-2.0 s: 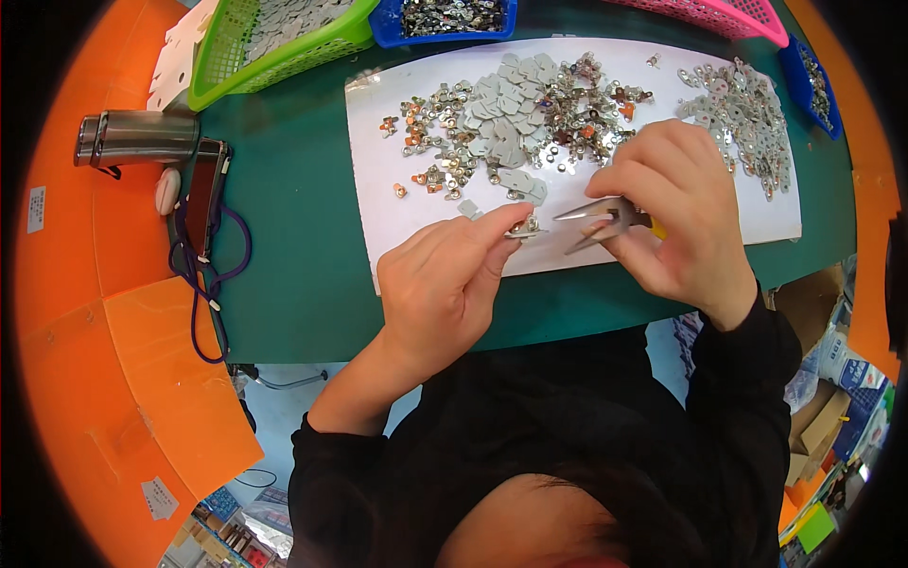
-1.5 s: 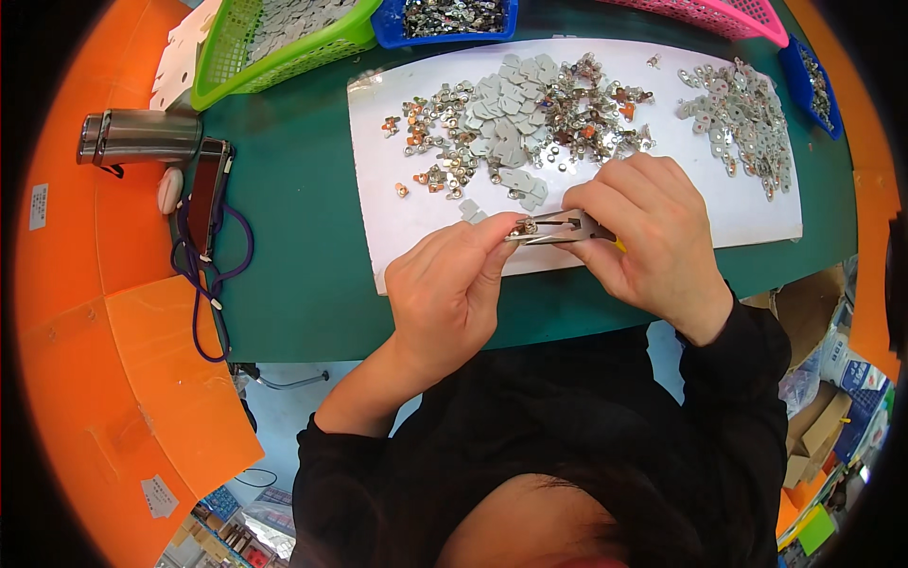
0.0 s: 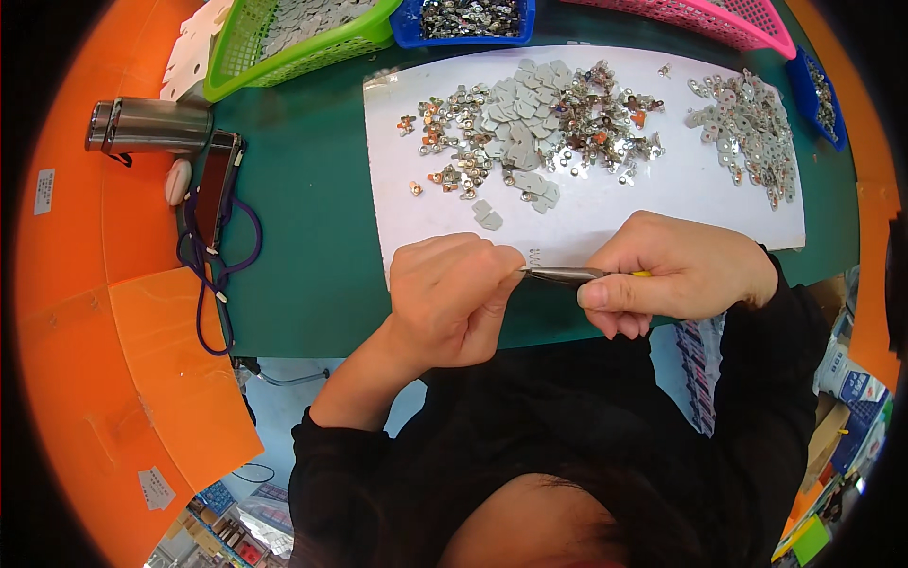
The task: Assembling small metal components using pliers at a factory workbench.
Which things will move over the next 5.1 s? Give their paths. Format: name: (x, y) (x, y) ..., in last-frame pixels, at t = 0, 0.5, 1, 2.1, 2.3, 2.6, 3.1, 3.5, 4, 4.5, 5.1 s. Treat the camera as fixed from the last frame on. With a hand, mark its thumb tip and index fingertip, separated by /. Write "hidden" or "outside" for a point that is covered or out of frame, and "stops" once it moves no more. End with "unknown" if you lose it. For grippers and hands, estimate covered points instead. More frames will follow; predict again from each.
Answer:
yellow-handled needle-nose pliers: (585, 277) (576, 264) (596, 259) (591, 257) (645, 224) (661, 224) (694, 169) (529, 122) (617, 75) (749, 142) (539, 280)
grey plate with metal contacts: (522, 270) (517, 252) (530, 260) (534, 265) (521, 229) (593, 220) hidden hidden hidden hidden hidden
left hand: (513, 266)/(511, 269) (503, 246)/(501, 260) (513, 253)/(510, 259) (510, 257)/(511, 264) (510, 233)/(517, 243) (572, 217)/(578, 230) (428, 142)/(464, 126) (378, 173)/(402, 131) (382, 178)/(407, 144) (483, 228)/(465, 203) (496, 243)/(483, 219)
right hand: (578, 302)/(620, 336) (571, 284)/(600, 272) (598, 279)/(626, 257) (608, 271)/(627, 243) (608, 259)/(632, 228) (618, 229)/(634, 221) (662, 167)/(665, 149) (550, 130)/(535, 106) (599, 93)/(598, 71) (727, 149)/(734, 137) (555, 260)/(528, 238)

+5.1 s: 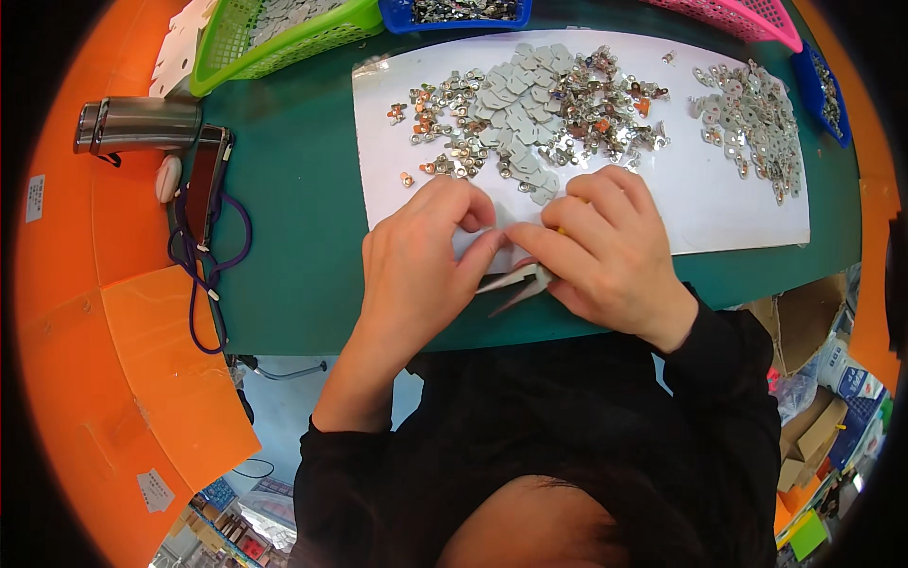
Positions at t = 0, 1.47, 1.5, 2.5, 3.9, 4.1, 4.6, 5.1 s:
yellow-handled needle-nose pliers: (539, 274) (544, 269) (543, 269) (591, 228) (597, 171) (597, 165) (579, 168) (578, 213)
small flat grey plate: hidden (490, 177) (490, 178) (540, 269) (524, 234) (524, 227) (522, 225) (523, 237)
small metal contact clip: hidden (499, 226) (499, 226) hidden (540, 220) (539, 213) (539, 223) (528, 233)
left hand: (494, 235)/(480, 210) (451, 151)/(522, 139) (449, 152)/(522, 142) (519, 269)/(523, 260) (506, 242)/(508, 208) (504, 224)/(502, 191) (510, 235)/(510, 226) (504, 240)/(513, 226)
right hand: (555, 253)/(527, 230) (533, 239)/(522, 222) (536, 240)/(523, 223) (565, 251)/(569, 228) (549, 204)/(548, 205) (547, 201)/(548, 202) (539, 209)/(542, 213) (552, 231)/(547, 216)

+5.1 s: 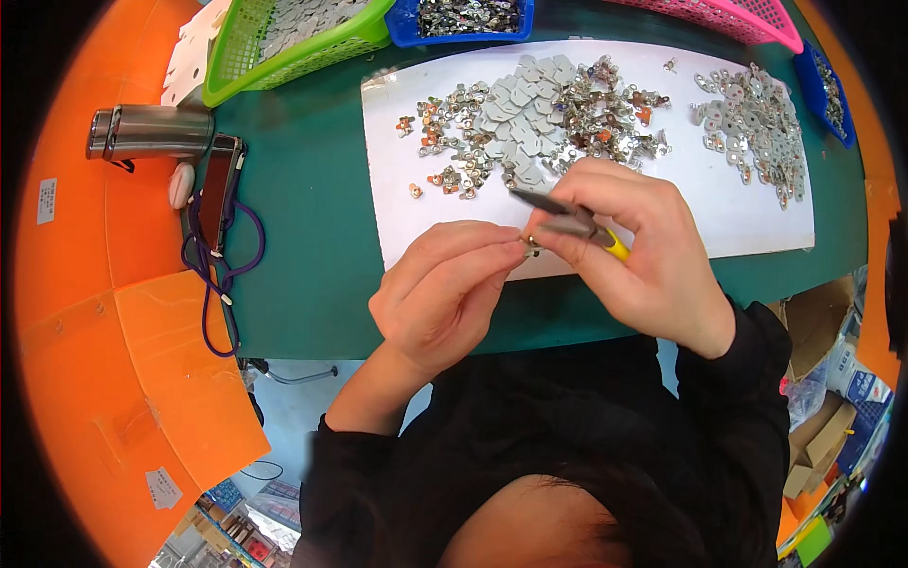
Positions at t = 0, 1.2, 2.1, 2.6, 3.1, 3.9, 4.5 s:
yellow-handled needle-nose pliers: (580, 224) (576, 236) (575, 242) (582, 244) (557, 225) (540, 217) (574, 242)
small flat grey plate: (526, 248) (512, 252) (510, 259) (507, 256) (468, 223) (464, 207) (459, 211)
small metal contact clip: (532, 244) (521, 245) (517, 252) (510, 246) (479, 218) (473, 208) (471, 211)
left hand: (509, 251)/(517, 238) (494, 260)/(480, 245) (492, 269)/(480, 265) (483, 261)/(473, 261) (442, 233)/(425, 218) (441, 224)/(427, 199) (440, 215)/(474, 192)
right hand: (555, 242)/(550, 228) (591, 223)/(577, 188) (600, 231)/(585, 207) (609, 230)/(597, 203) (563, 228)/(564, 210) (541, 220)/(553, 213) (555, 264)/(578, 262)

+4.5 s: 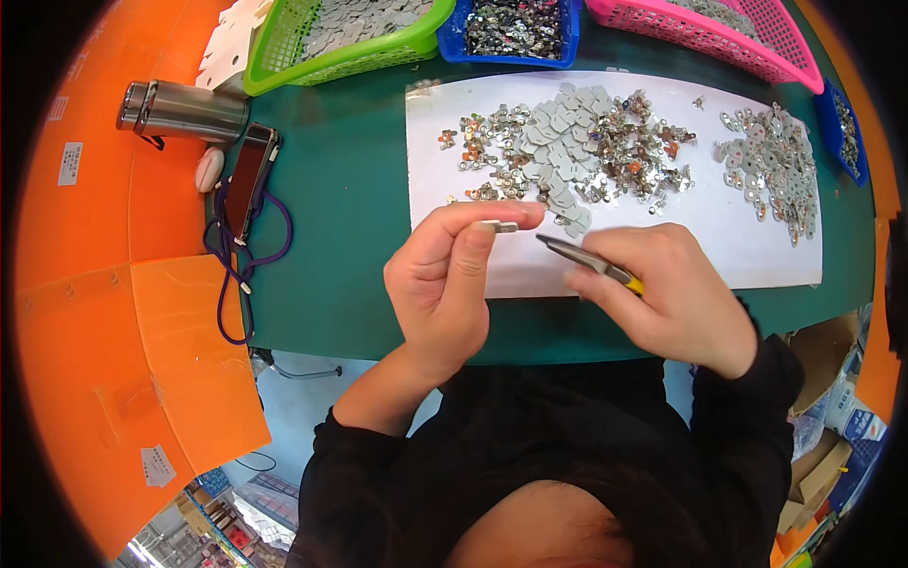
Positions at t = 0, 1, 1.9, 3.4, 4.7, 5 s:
yellow-handled needle-nose pliers: (599, 264) (601, 290) (588, 283) (575, 279) (631, 273) (651, 254)
small flat grey plate: (498, 226) (525, 271) (514, 258) (503, 265) (565, 273) (551, 261)
small metal contact clip: (509, 227) (539, 276) (531, 261) hidden hidden hidden
left hand: (480, 228)/(512, 209) (540, 275)/(546, 262) (519, 249)/(518, 255) (474, 255)/(478, 248) (552, 270)/(571, 249) (540, 259)/(557, 236)
right hand: (580, 284)/(601, 284) (592, 326)/(628, 356) (578, 301)/(602, 301) (604, 274)/(613, 256) (623, 275)/(605, 257) (632, 271)/(624, 240)

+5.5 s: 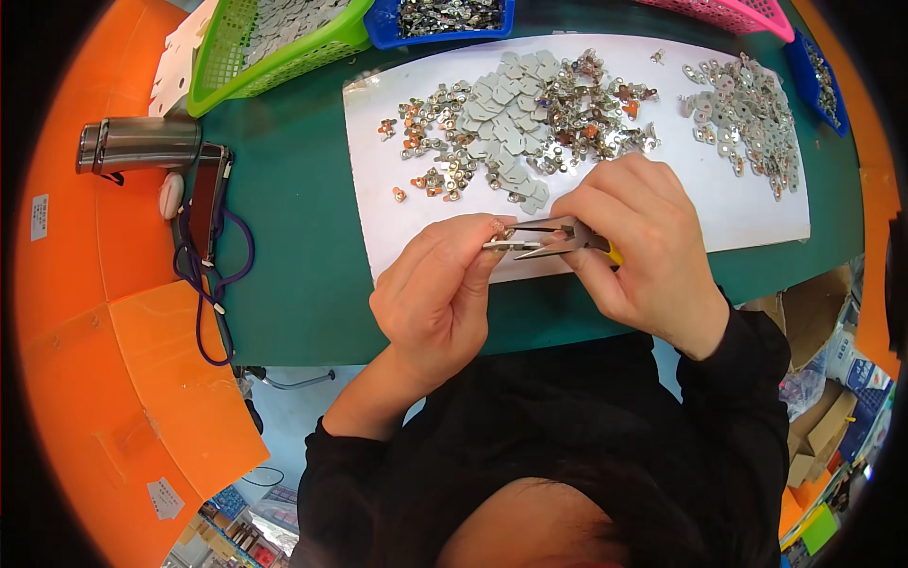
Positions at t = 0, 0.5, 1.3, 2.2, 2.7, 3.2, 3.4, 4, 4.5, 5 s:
yellow-handled needle-nose pliers: (576, 234) (577, 237) (578, 256) (573, 277) (576, 284) (583, 261) (581, 263) (583, 258) (576, 250) (575, 261)
small flat grey plate: (511, 246) (515, 244) (522, 258) (507, 275) (508, 285) (512, 274) (517, 276) (516, 276) (513, 268) (521, 271)
left hand: (495, 239)/(496, 219) (501, 241)/(501, 225) (516, 263)/(523, 250) (491, 269)/(492, 264) (499, 273)/(489, 285) (490, 264)/(485, 269) (493, 270)/(492, 270) (493, 271)/(497, 273) (498, 260)/(494, 266) (497, 257)/(504, 258)
right hand: (577, 236)/(572, 214) (577, 242)/(573, 217) (573, 258)/(574, 246) (565, 307)/(608, 341) (564, 320)/(606, 332) (586, 280)/(614, 259) (592, 284)/(620, 260) (601, 277)/(623, 253) (600, 261)/(612, 239) (599, 265)/(611, 247)

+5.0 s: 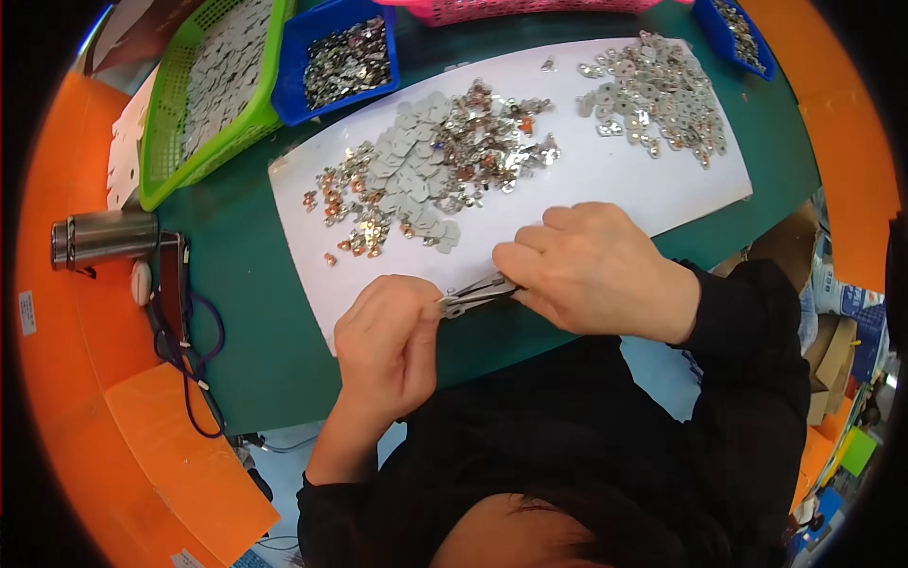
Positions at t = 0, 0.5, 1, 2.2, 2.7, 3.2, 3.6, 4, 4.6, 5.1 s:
yellow-handled needle-nose pliers: (506, 284) (675, 120) (654, 161) (474, 211) (481, 287) (473, 292) (503, 238) (489, 207) (485, 222) (479, 227)
small flat grey plate: hidden hidden hidden (368, 223) (353, 253) (389, 268) (402, 265) (412, 256) (413, 274) (421, 280)
small metal contact clip: hidden hidden hidden (444, 262) (442, 263) (438, 260) (428, 252) (426, 259) (437, 286) (435, 291)
left hand: (427, 299)/(432, 298) (359, 278)/(360, 270) (358, 264)/(354, 258) (348, 222)/(356, 203) (341, 270)/(341, 239) (368, 274)/(366, 245) (388, 275)/(387, 245) (416, 286)/(398, 243) (423, 310)/(393, 255) (431, 313)/(398, 261)
right hand: (532, 282)/(537, 264) (671, 126)/(678, 115) (633, 162)/(622, 157) (491, 206)/(468, 190) (480, 262)/(456, 258) (478, 254)/(451, 254) (459, 253)/(453, 246) (433, 255)/(441, 259) (440, 278)/(449, 284) (438, 280)/(443, 285)

